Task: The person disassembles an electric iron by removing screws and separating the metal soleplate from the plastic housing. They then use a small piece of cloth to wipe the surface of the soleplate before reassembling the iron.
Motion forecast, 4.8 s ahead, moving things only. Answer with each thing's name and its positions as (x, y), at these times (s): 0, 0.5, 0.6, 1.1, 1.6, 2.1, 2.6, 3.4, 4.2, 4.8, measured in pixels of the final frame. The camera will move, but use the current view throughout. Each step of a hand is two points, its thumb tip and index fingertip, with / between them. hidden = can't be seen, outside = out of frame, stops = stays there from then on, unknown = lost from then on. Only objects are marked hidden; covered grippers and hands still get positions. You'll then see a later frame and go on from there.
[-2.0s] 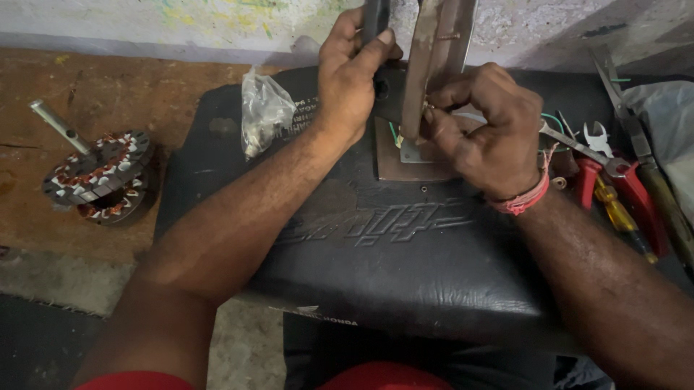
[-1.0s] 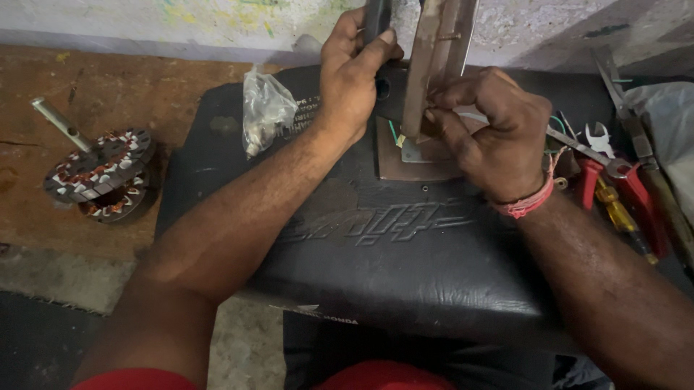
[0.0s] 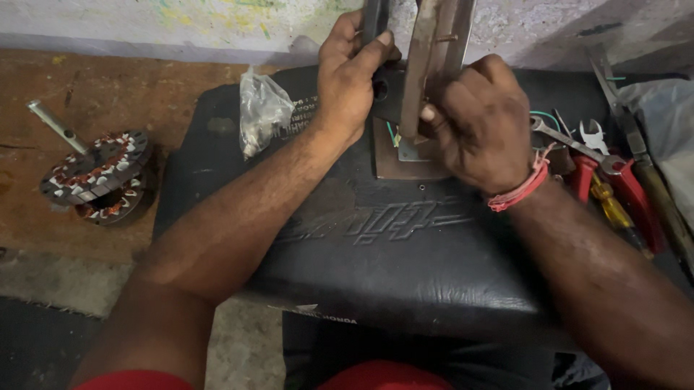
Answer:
iron housing with black handle: (423, 60) (421, 59) (423, 59) (423, 60) (422, 62) (423, 62) (426, 62) (428, 66) (379, 67) (383, 65)
left hand: (385, 36)/(384, 16) (385, 37)/(384, 16) (386, 37)/(385, 17) (385, 39)/(384, 17) (383, 34)/(379, 7) (385, 35)/(379, 5) (389, 36)/(379, 4) (387, 40)/(377, 18) (349, 64)/(346, 59) (347, 53)/(346, 50)
right hand: (422, 108)/(439, 103) (426, 115)/(434, 97) (425, 115)/(435, 103) (434, 113)/(438, 101) (484, 71)/(484, 80) (430, 106)/(439, 112) (437, 114)/(426, 96) (431, 106)/(424, 94) (415, 136)/(414, 125) (410, 123)/(418, 124)

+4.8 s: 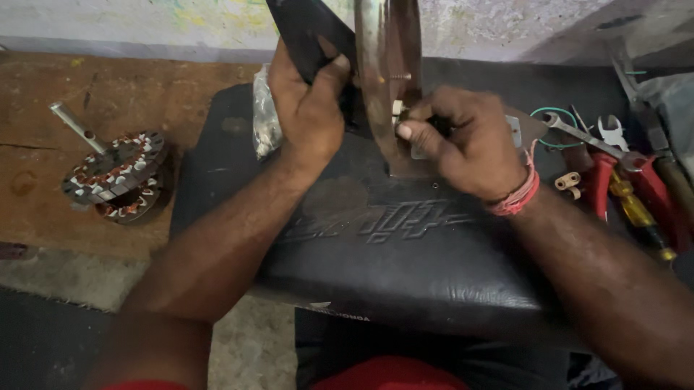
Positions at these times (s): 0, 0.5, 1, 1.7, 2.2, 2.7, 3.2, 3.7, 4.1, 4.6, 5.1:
iron housing with black handle: (377, 70) (382, 75) (351, 69) (381, 117) (378, 120) (381, 130) (373, 117) (337, 74) (339, 77) (361, 100) (384, 119)
metal soleplate with heating element: (512, 133) (512, 133) (512, 133) (512, 133) (512, 133) (512, 133) (512, 133) (476, 138) (479, 123) (509, 134) (517, 141)
small metal nut: hidden (406, 130) (418, 171) (437, 234) stops
left hand: (340, 58)/(338, 56) (344, 58)/(343, 56) (319, 46)/(333, 10) (363, 87)/(369, 83) (367, 95)/(365, 94) (365, 57)/(377, 47) (354, 96)/(369, 53) (308, 56)/(324, 31) (307, 54)/(327, 29) (336, 69)/(357, 40) (382, 87)/(388, 55)
right hand: (407, 129)/(416, 129) (416, 131)/(422, 123) (478, 209)/(467, 202) (564, 151)/(601, 140) (575, 152)/(593, 150) (505, 143)/(513, 129) (518, 84)/(516, 68) (382, 191)/(386, 116) (392, 183)/(377, 109) (422, 194)/(406, 117) (441, 216)/(416, 151)

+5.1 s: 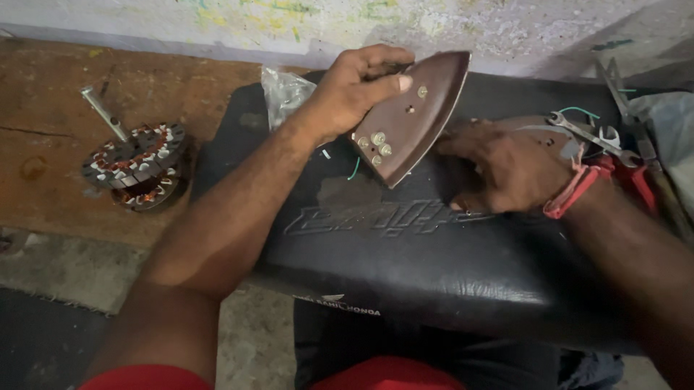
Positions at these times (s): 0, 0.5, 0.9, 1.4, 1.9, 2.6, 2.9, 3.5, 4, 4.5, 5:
iron housing with black handle: (407, 114) (409, 119) (411, 125) (408, 128) (409, 126) (408, 127) (407, 130) (406, 133) stops
metal soleplate with heating element: (531, 141) (536, 157) stops
left hand: (409, 83)/(415, 55) (416, 89)/(415, 62) (420, 101)/(401, 81) (429, 96)/(413, 109) (413, 73)/(415, 69) (392, 113)/(422, 91) (403, 116)/(431, 86) (397, 117)/(417, 87) (389, 104)/(409, 98) (394, 117)/(420, 84) (386, 104)/(416, 84)
right hand: (456, 209)/(434, 147) (501, 101)/(493, 89) (490, 100)/(475, 85) (429, 131)/(427, 116) (419, 127)/(426, 111) (421, 125)/(419, 118) (423, 125)/(424, 118) (411, 135)/(421, 124) (421, 142)/(418, 132) (419, 140)/(420, 125) (433, 132)/(430, 123)

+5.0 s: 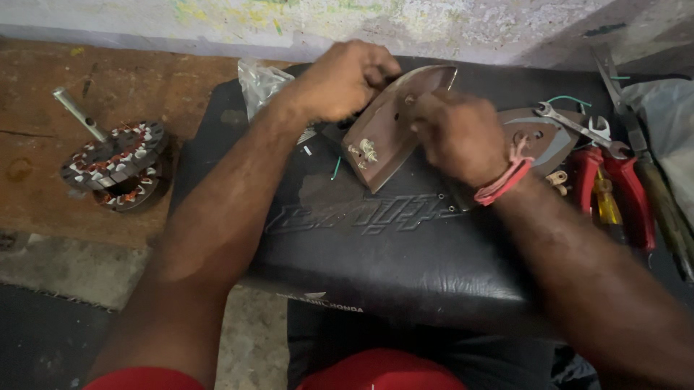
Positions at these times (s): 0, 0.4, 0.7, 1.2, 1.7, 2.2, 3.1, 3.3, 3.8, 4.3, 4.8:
iron housing with black handle: (390, 126) (406, 97) (406, 97) (395, 124) (386, 113) (383, 90) stops
small brown piece of abrasive cloth: hidden hidden hidden (432, 113) (427, 97) (422, 81) (374, 134) (432, 70) (382, 141) (403, 119) (439, 75)
left hand: (369, 94)/(399, 72) (424, 148)/(425, 155) (451, 201)/(474, 166) (405, 108)/(384, 80) (385, 82)/(383, 73) (397, 61)/(388, 38) (394, 73)/(400, 60) (393, 76)/(397, 65) (399, 73)/(402, 57) (396, 79)/(401, 65) (397, 76)/(401, 66)
right hand: (417, 121)/(413, 112) (483, 74)/(489, 71) (466, 88)/(473, 76) (433, 125)/(429, 111) (428, 108)/(423, 102) (429, 111)/(413, 93) (394, 150)/(375, 137) (416, 112)/(406, 103) (411, 142)/(399, 126) (407, 130)/(396, 121) (426, 115)/(418, 106)

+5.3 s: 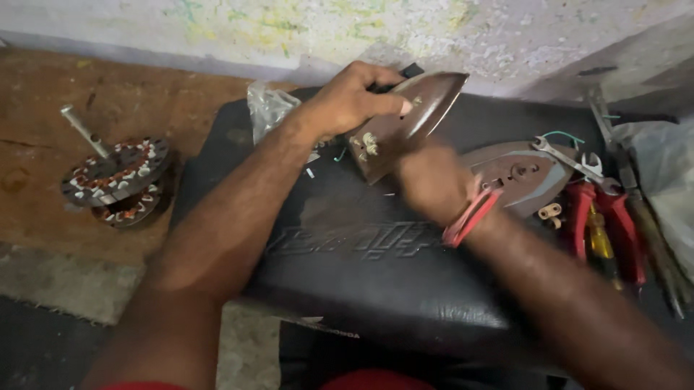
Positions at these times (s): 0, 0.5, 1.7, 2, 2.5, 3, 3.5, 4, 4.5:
iron housing with black handle: (401, 121) (405, 122) (403, 117) (402, 96) (412, 98) (429, 76) (437, 90) (441, 86) (443, 84)
small brown piece of abrasive cloth: (401, 160) (390, 168) (462, 87) (454, 89) (456, 88) (422, 97) (434, 108) (448, 98) (423, 120)
left hand: (405, 108)/(408, 92) (405, 111)/(412, 91) (410, 94)/(398, 58) (390, 71)/(393, 47) (397, 75)/(404, 37) (413, 83)/(406, 23) (425, 98)/(411, 30) (431, 97)/(418, 27) (429, 94)/(412, 28)
right hand: (411, 184)/(398, 160) (407, 170)/(396, 163) (479, 105)/(479, 97) (472, 97)/(483, 100) (474, 90)/(485, 94) (418, 109)/(422, 97) (419, 112)/(431, 107) (431, 99)/(443, 91) (422, 112)/(435, 105)

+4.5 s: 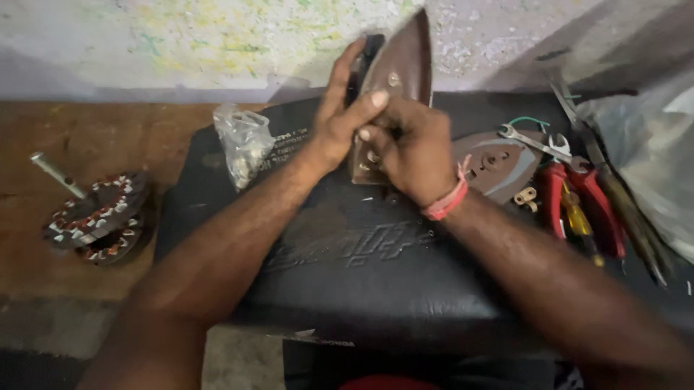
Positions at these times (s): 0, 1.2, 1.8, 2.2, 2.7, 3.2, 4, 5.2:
iron housing with black handle: (393, 90) (384, 91) (387, 92) (397, 94) (394, 95) (393, 95) (389, 96) (378, 104)
small brown piece of abrasive cloth: (374, 126) (387, 104) (397, 88) (379, 126) (388, 121) (402, 100) (399, 100) (444, 61)
left hand: (378, 101)/(359, 41) (373, 100)/(352, 37) (374, 102)/(350, 34) (378, 102)/(357, 36) (380, 105)/(350, 31) (380, 102)/(354, 34) (380, 103)/(351, 31) (360, 99)/(342, 31)
right hand: (372, 118)/(383, 111) (379, 105)/(390, 109) (382, 100)/(392, 107) (377, 115)/(379, 107) (379, 111)/(385, 108) (386, 102)/(399, 109) (383, 102)/(392, 107) (447, 74)/(462, 52)

